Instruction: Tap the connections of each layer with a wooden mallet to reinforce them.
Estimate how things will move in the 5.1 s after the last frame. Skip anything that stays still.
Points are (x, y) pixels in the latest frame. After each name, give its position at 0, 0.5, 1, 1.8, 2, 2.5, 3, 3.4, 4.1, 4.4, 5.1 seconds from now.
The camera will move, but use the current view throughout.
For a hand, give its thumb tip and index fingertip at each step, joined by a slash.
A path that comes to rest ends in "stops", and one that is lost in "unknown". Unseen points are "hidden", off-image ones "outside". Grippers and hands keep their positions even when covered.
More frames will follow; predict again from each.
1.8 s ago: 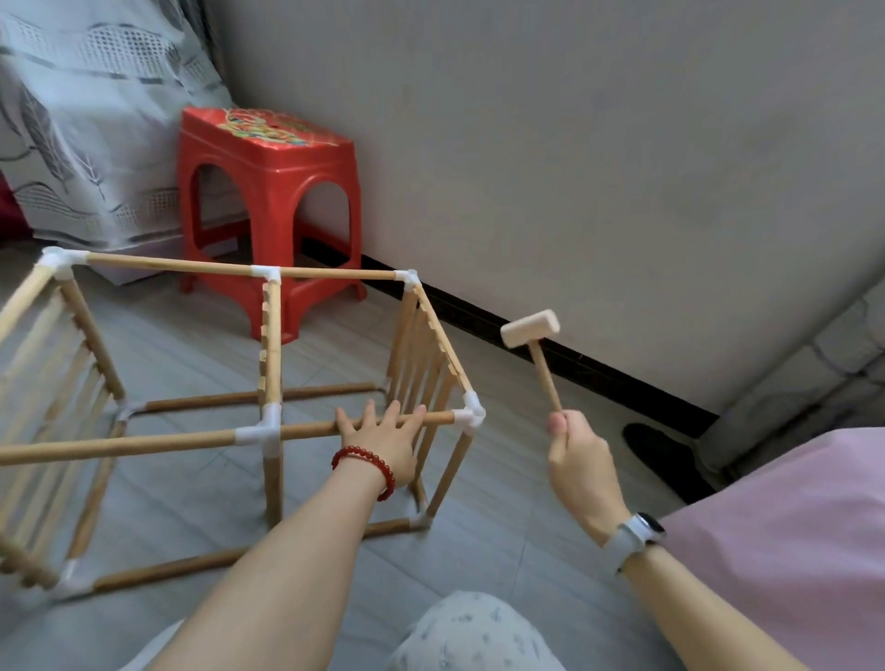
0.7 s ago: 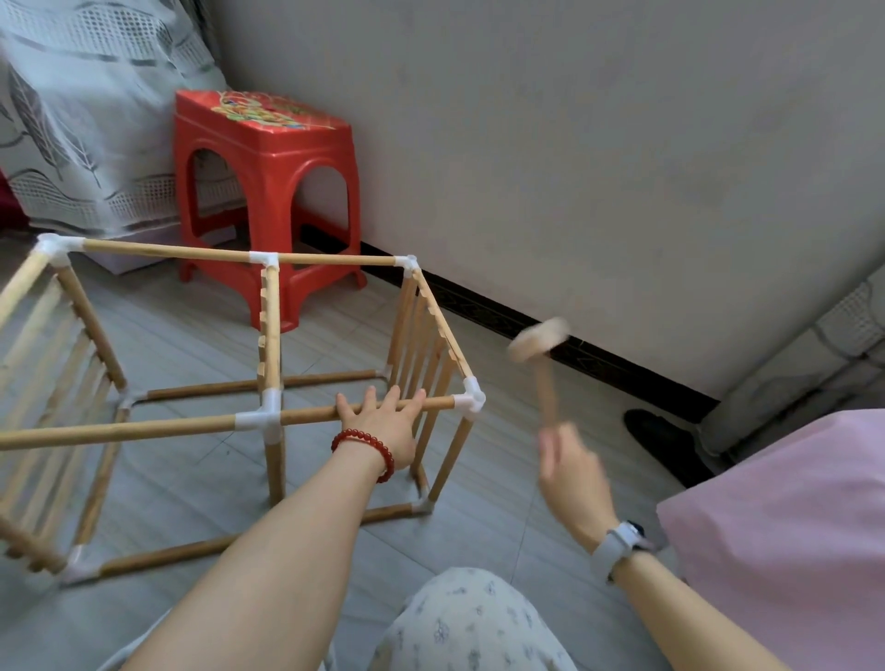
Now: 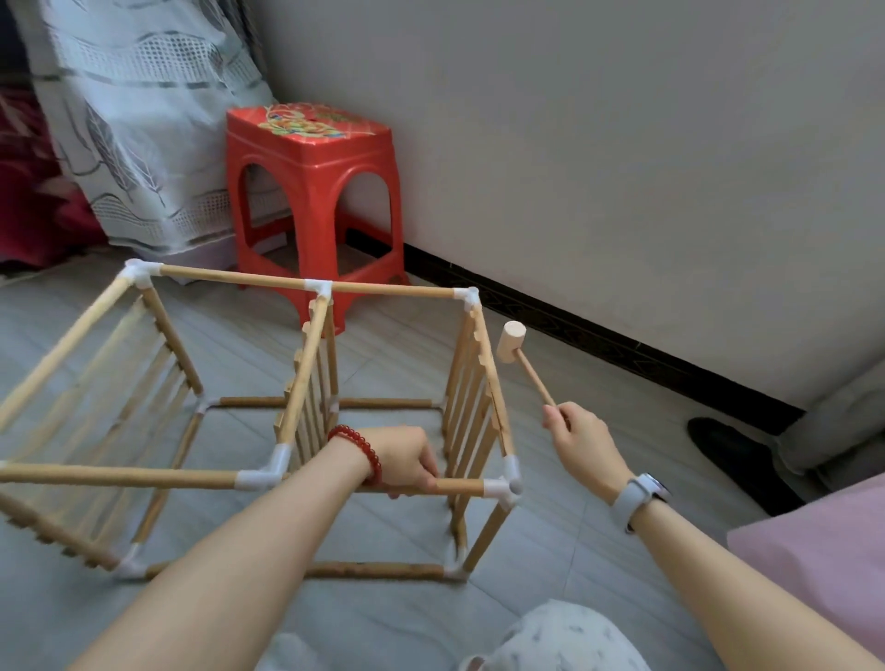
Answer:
small wooden mallet: (530, 371) (509, 287) (545, 231) (525, 244) (489, 306) (583, 280) (608, 340) (563, 380) (580, 360) (574, 358) (508, 334)
wooden slatted rack with white connectors: (297, 422) (285, 421) (310, 387) (308, 387) (310, 387) (280, 425) (300, 423) (310, 411) (305, 409) (312, 406) (324, 388)
left hand: (436, 477)/(437, 484) (461, 369)/(455, 341) (420, 320)/(432, 283) (415, 325)/(429, 287) (414, 328)/(422, 299) (479, 495)/(477, 435) (489, 426)/(476, 433) (463, 410)/(466, 414) (464, 420)/(458, 410) (487, 410)/(473, 417) (464, 369)/(457, 355)
right hand: (545, 404)/(543, 427) (520, 320)/(516, 338) (530, 286)/(528, 295) (523, 296)/(520, 312) (502, 330)/(501, 350) (576, 352)/(560, 368) (632, 395)/(622, 415) (582, 430)/(581, 456) (601, 417)/(578, 445) (596, 408)/(578, 438) (508, 368)/(498, 381)

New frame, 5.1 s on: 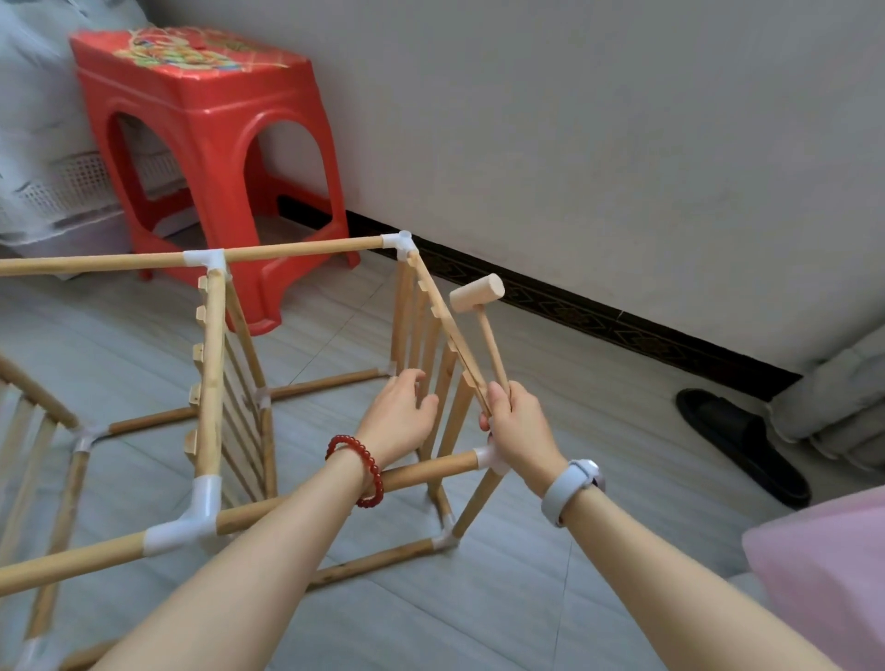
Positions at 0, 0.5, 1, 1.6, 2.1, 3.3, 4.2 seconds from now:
small wooden mallet: (488, 335) (493, 351) (520, 402) (514, 390) (486, 377) (620, 434) (680, 269)
wooden slatted rack with white connectors: (228, 443) (224, 458) (208, 467) (231, 462) (187, 451) (193, 536) (223, 497)
left hand: (433, 386)/(423, 364) (455, 412)/(448, 385) (345, 314)/(340, 237) (296, 255)/(306, 241) (287, 218)/(302, 201) (423, 469)/(435, 423) (464, 447)/(435, 451)
right hand: (492, 381)/(479, 399) (498, 407)/(487, 433) (524, 472)/(511, 497) (519, 449)/(517, 475) (501, 434)/(493, 443) (610, 455)/(605, 427) (640, 232)/(651, 271)

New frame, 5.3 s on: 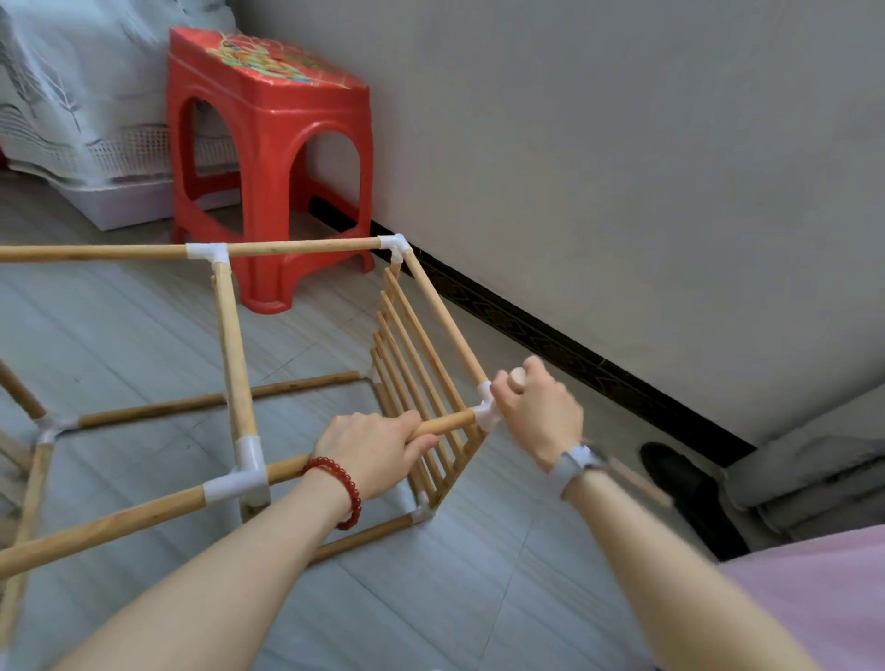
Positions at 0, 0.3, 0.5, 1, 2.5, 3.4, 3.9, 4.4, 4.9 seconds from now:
small wooden mallet: (532, 394) (529, 402) (607, 329) (510, 475) (405, 419) (411, 436) (423, 445) (622, 370) (596, 368)
wooden slatted rack with white connectors: (238, 415) (236, 422) (235, 415) (224, 424) (197, 433) (197, 433) (197, 433) (225, 417) (235, 412)
left hand: (435, 425)/(409, 426) (434, 428)/(408, 429) (433, 424)/(408, 425) (465, 390)/(472, 384) (385, 363)/(398, 403) (414, 370)/(405, 401) (404, 365)/(383, 417) (419, 428)/(421, 390) (402, 427)/(419, 401)
right hand: (500, 367)/(518, 382) (493, 379)/(513, 391) (571, 307)/(581, 331) (501, 377)/(465, 423) (423, 442)/(415, 427) (430, 455)/(406, 460) (475, 464)/(471, 477) (625, 433)/(622, 434) (578, 449)/(574, 446)

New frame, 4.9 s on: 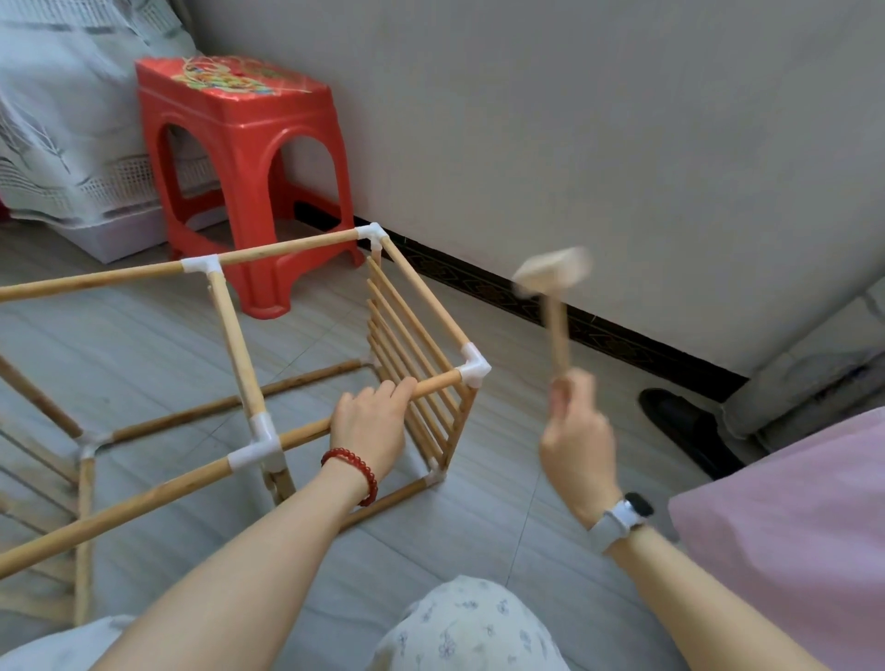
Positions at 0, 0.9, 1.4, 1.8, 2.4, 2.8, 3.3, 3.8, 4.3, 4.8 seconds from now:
small wooden mallet: (556, 315) (525, 369) (508, 353) (403, 372) (263, 368) (282, 338) (301, 324) (326, 224) (274, 364) outside
wooden slatted rack with white connectors: (249, 401) (250, 403) (251, 403) (226, 419) (210, 417) (211, 386) (206, 362) (200, 364) (206, 362) (161, 379)
left hand: (396, 395)/(410, 372) (397, 392)/(413, 369) (424, 364)/(428, 376) (373, 351)/(390, 342) (139, 440)/(147, 411) (147, 433)/(145, 429) (176, 393)/(168, 395) (176, 392)/(169, 397) (180, 390)/(182, 389) outside
right hand: (549, 388)/(546, 387) (540, 415)/(541, 428) (528, 406)/(528, 422) (464, 372)/(467, 392) (307, 396)/(316, 405) (312, 370)/(311, 369) (322, 376)/(322, 397) (317, 315)/(305, 329) (297, 409)/(295, 430) outside

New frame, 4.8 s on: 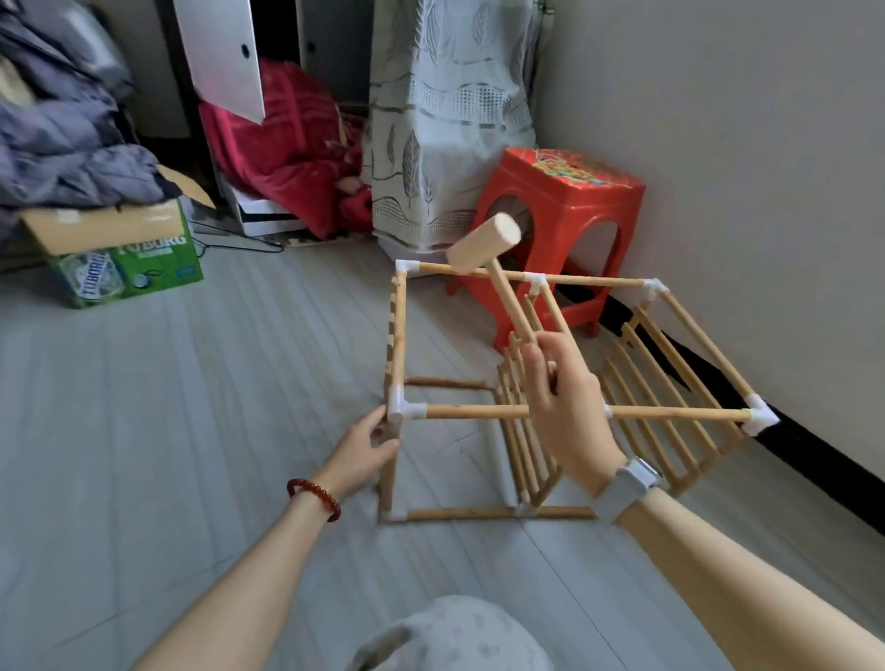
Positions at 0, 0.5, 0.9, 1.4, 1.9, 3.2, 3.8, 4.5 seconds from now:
small wooden mallet: (505, 289) (459, 346) (415, 429) (388, 408) (458, 298) (572, 410) (884, 509) (784, 481)
wooden slatted rack with white connectors: (539, 397) (530, 394) (521, 397) (521, 397) (521, 397) (557, 398) (699, 435) (699, 441)
left hand: (398, 443)/(396, 407) (351, 419)/(366, 402) (345, 369)/(374, 372) (366, 367)/(376, 385) (325, 373)/(345, 367) (489, 465)/(462, 454) (797, 529)/(764, 532) (646, 491)/(654, 481)
right hand: (525, 342)/(519, 346) (462, 411)/(465, 420) (442, 457)/(449, 475) (412, 437)/(420, 431) (482, 317)/(480, 333) (581, 444)/(588, 423) (879, 530)/(853, 538) (810, 506)/(805, 521)

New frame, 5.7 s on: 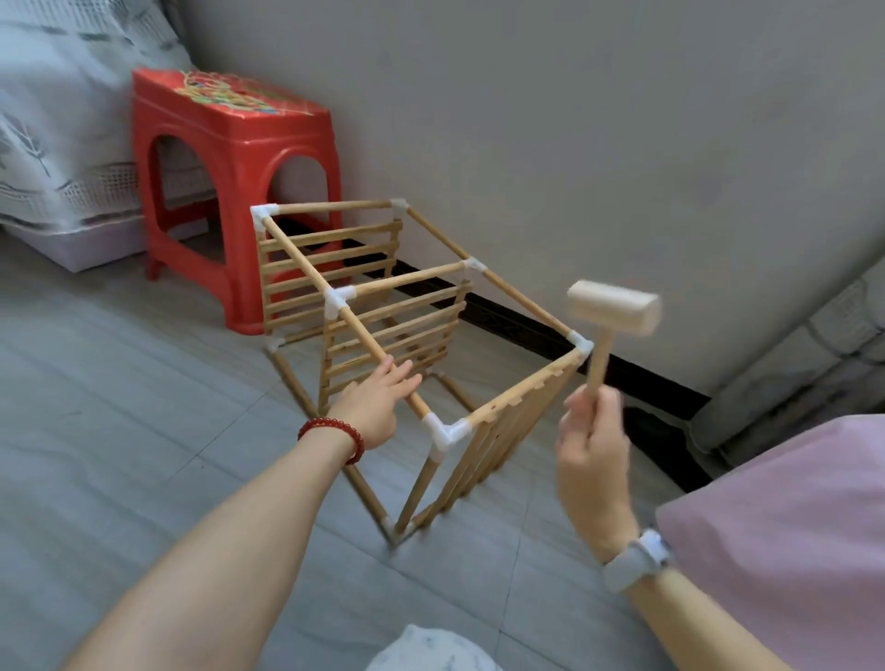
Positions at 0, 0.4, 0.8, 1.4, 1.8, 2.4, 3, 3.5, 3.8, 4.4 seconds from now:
small wooden mallet: (602, 351) (468, 448) (493, 385) (420, 339) (480, 362) (510, 317) (507, 273) (452, 403) (448, 410) (497, 352)
wooden slatted rack with white connectors: (404, 353) (403, 350) (402, 347) (400, 325) (384, 350) (412, 382) (397, 381) stops
left hand: (376, 400)/(421, 366) (378, 400)/(419, 365) (386, 380)/(413, 360) (315, 291)/(336, 279) (331, 375)/(323, 357) (392, 380)/(393, 380) (361, 381)/(369, 374) stops
right hand: (558, 399)/(551, 412) (478, 469)/(479, 494) (496, 422)/(488, 442) (433, 360)/(440, 376) (501, 383)/(503, 394) (509, 361)/(503, 370) (514, 328)/(501, 342) (472, 427)/(473, 454) (470, 432)/(470, 454) (486, 400)/(480, 425)

